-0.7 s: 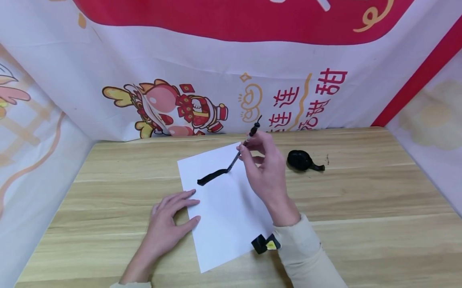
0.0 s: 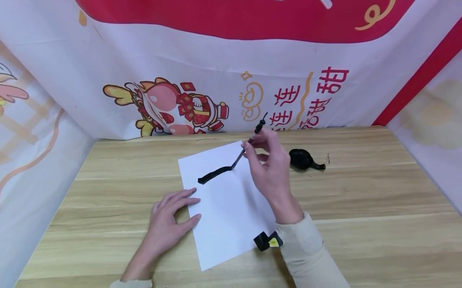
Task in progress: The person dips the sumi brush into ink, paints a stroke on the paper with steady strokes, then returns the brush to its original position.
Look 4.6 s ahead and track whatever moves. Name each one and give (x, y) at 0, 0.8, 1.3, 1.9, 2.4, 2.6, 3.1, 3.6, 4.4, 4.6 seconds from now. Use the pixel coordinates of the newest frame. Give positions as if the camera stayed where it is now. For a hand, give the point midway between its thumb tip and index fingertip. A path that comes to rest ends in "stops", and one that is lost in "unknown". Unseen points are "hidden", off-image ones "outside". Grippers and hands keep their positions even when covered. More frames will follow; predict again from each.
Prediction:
sumi calligraphy brush: (246, 146) (250, 144) (251, 145) (251, 145) (252, 145) (258, 146) (263, 142) stops
right hand: (245, 138) (248, 137) (249, 136) (249, 136) (250, 136) (257, 134) (264, 132) stops

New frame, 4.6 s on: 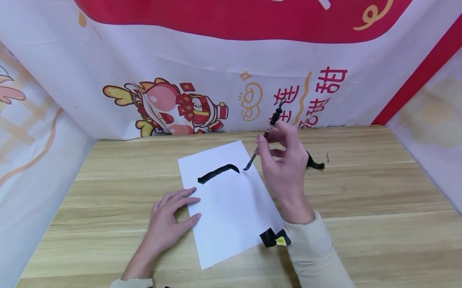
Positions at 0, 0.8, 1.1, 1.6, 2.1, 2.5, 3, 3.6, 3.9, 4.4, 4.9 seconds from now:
sumi calligraphy brush: (263, 141) (270, 135) (268, 136) (261, 144) (261, 153) (297, 174) (322, 190) (319, 197) (318, 200) (318, 200) (312, 198)
right hand: (261, 131) (267, 128) (263, 136) (258, 138) (264, 144) (292, 164) (315, 185) (311, 196) (310, 198) (308, 199) (304, 198)

